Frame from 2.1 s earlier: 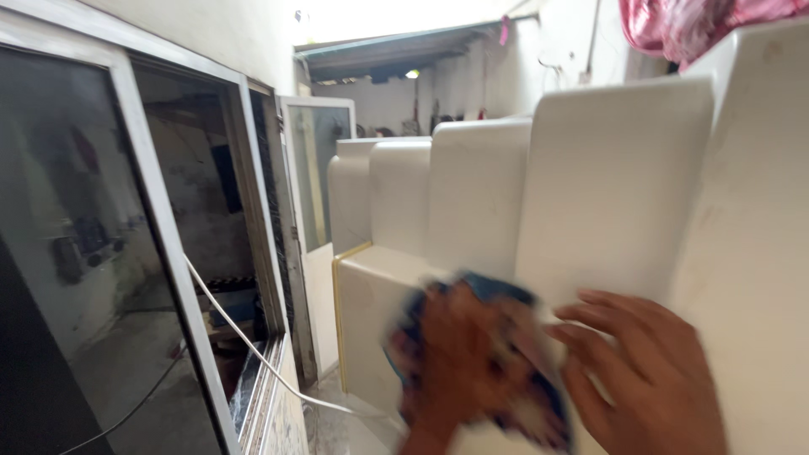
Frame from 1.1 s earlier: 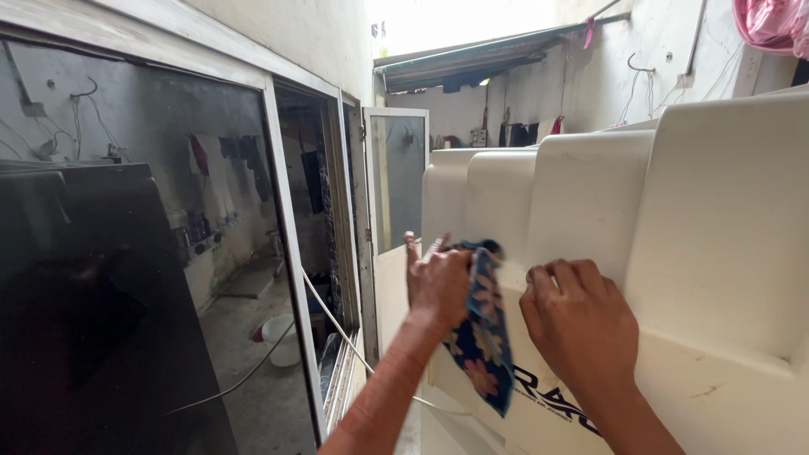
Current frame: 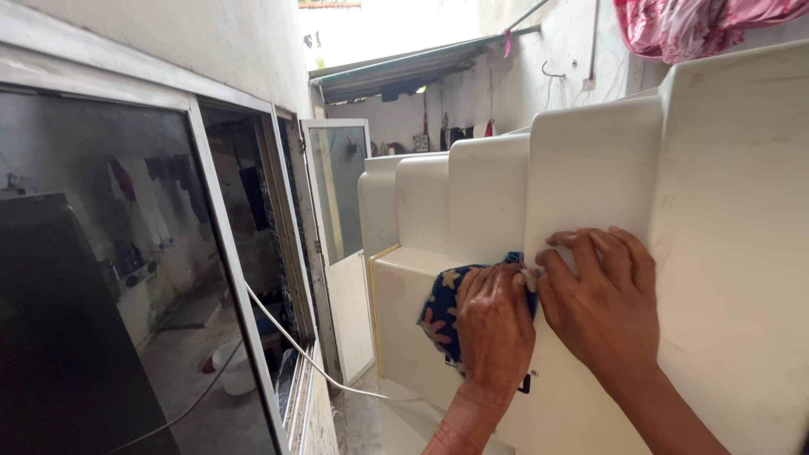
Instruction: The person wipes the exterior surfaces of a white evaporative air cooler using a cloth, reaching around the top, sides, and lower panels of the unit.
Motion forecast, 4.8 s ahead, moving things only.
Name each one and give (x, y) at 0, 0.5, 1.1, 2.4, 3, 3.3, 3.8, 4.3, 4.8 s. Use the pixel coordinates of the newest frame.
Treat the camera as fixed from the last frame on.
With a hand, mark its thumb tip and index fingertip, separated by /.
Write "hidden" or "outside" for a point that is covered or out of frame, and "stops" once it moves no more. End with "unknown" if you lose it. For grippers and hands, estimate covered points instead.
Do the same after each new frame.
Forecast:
blue floral cloth: (461, 310) (507, 354) (623, 422) (537, 306) (392, 274) (397, 304) (427, 446) (743, 227) outside
left hand: (520, 276)/(519, 271) (556, 328)/(554, 300) (643, 349)/(644, 347) (543, 299)/(540, 270) (385, 249)/(382, 245) (390, 302)/(383, 290) (411, 394)/(390, 371) (681, 218)/(668, 185) outside
right hand: (550, 265)/(552, 259) (668, 246)/(663, 232) (710, 279)/(695, 256) (549, 276)/(552, 267) (527, 264)/(542, 267) (534, 304)/(546, 304) (478, 431)/(495, 381) outside outside

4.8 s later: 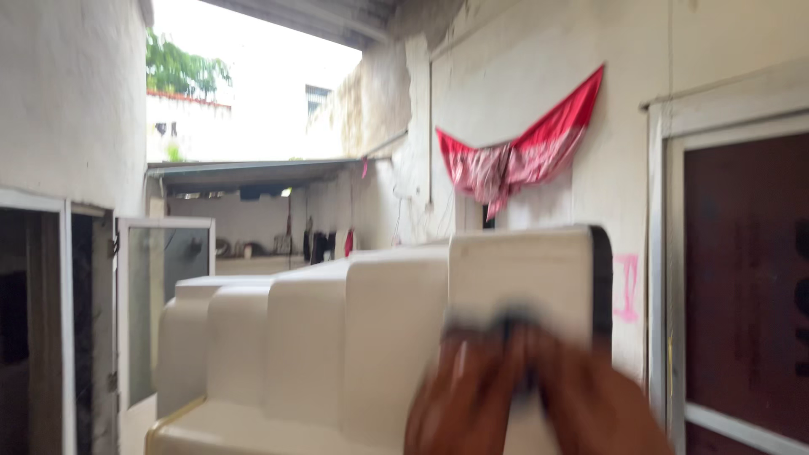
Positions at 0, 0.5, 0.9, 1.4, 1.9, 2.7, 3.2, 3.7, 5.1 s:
blue floral cloth: (512, 344) (510, 304) (523, 300) (532, 273) outside outside outside outside outside
left hand: (491, 341)/(492, 309) (493, 297)/(498, 290) (515, 306)/(524, 280) (509, 288)/(519, 268) outside outside outside outside outside
right hand: (557, 328)/(552, 320) (567, 276)/(548, 243) (558, 323)/(539, 288) (561, 290)/(546, 258) outside outside outside outside outside

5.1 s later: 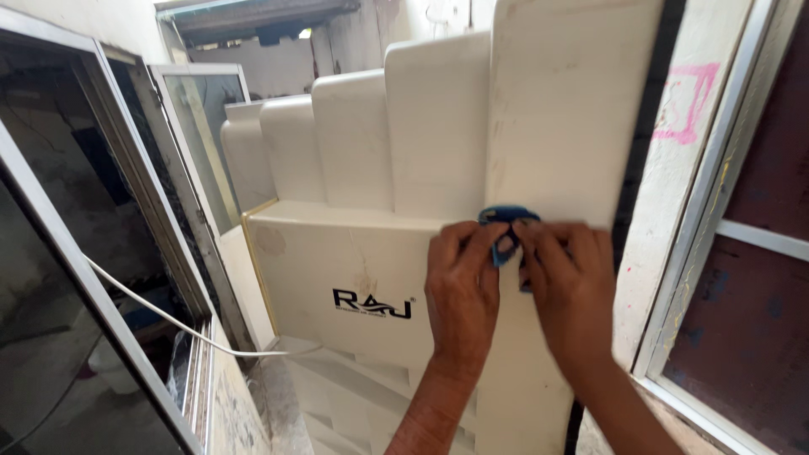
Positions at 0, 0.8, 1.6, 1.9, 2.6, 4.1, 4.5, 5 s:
blue floral cloth: (508, 238) (482, 226) (443, 408) (394, 403) (388, 450) (390, 342) (475, 268) (476, 262)
left hand: (496, 250)/(500, 226) (464, 244)/(470, 219) (419, 419)/(426, 396) (322, 393)/(346, 389) (345, 399)/(370, 380) (391, 308)/(384, 290) (479, 237)/(485, 225) (433, 237)/(428, 224)
right hand: (525, 247)/(525, 227) (505, 246)/(493, 220) (454, 407)/(449, 403) (467, 382)/(470, 380) outside/(388, 407) (488, 260)/(480, 242) (571, 184)/(563, 171) (560, 192)/(558, 175)

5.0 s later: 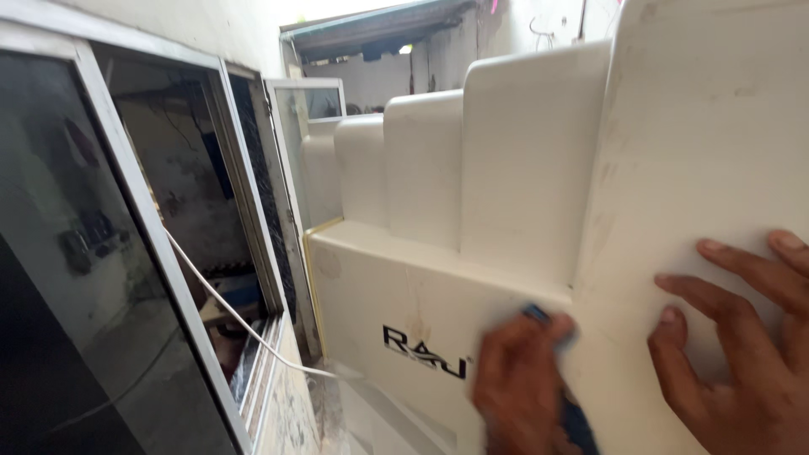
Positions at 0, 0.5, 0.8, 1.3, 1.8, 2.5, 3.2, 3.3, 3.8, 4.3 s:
blue floral cloth: (560, 373) (503, 372) (482, 369) (478, 351) (478, 412) (501, 405) (558, 321) (551, 345) (373, 316) (363, 313)
left hand: (512, 331)/(509, 316) (503, 317)/(493, 308) (518, 307)/(508, 304) (508, 301)/(497, 304) (467, 291)/(463, 302) (461, 292)/(460, 287) (571, 358)/(534, 309) (569, 362)/(529, 297) (376, 314)/(335, 277) (368, 340)/(358, 308)
right hand: (682, 315)/(682, 294) (684, 323)/(683, 300) (675, 312)/(677, 291) (659, 307)/(661, 290) (646, 318)/(645, 306) (545, 386)/(555, 372) (579, 382)/(600, 343) (549, 390)/(583, 347) (392, 368)/(389, 303) (394, 356)/(382, 309)

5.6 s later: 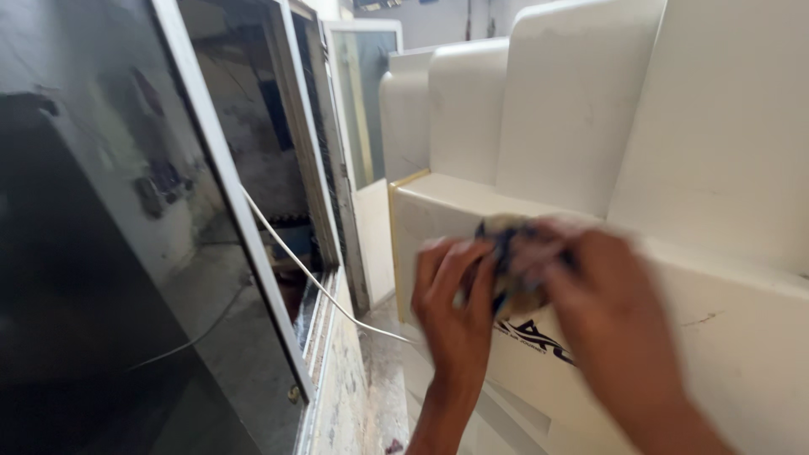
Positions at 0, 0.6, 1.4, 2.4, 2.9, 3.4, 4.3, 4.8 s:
blue floral cloth: (516, 265) (597, 315) outside outside outside outside outside outside
left hand: (484, 259)/(482, 246) (560, 307)/(565, 291) outside outside outside outside outside outside
right hand: (544, 288)/(534, 250) (618, 337)/(623, 319) outside outside outside outside outside outside

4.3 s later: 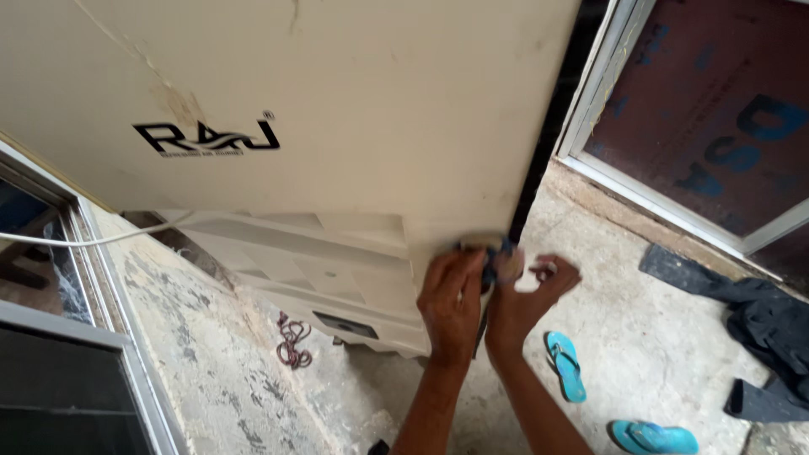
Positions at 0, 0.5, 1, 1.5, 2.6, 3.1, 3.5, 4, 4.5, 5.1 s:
blue floral cloth: (493, 259) (494, 254) (484, 277) (486, 308) (461, 221) (444, 296) (452, 205) (474, 147) (491, 199) (457, 218)
left hand: (476, 265)/(478, 251) (481, 255)/(480, 247) (467, 269)/(466, 259) (467, 297)/(468, 293) (422, 234)/(417, 228) (417, 293)/(411, 283) (339, 152)/(338, 143) (457, 109)/(467, 50) (454, 186)/(455, 159) (427, 214)/(424, 191)
right hand: (511, 252)/(537, 261) (500, 256)/(563, 247) (499, 268)/(557, 255) (498, 300)/(547, 284) (480, 215)/(587, 164) (458, 290)/(525, 246) (517, 220)/(520, 182) (492, 141)/(518, 145) (480, 208)/(508, 181) (462, 227)/(472, 199)

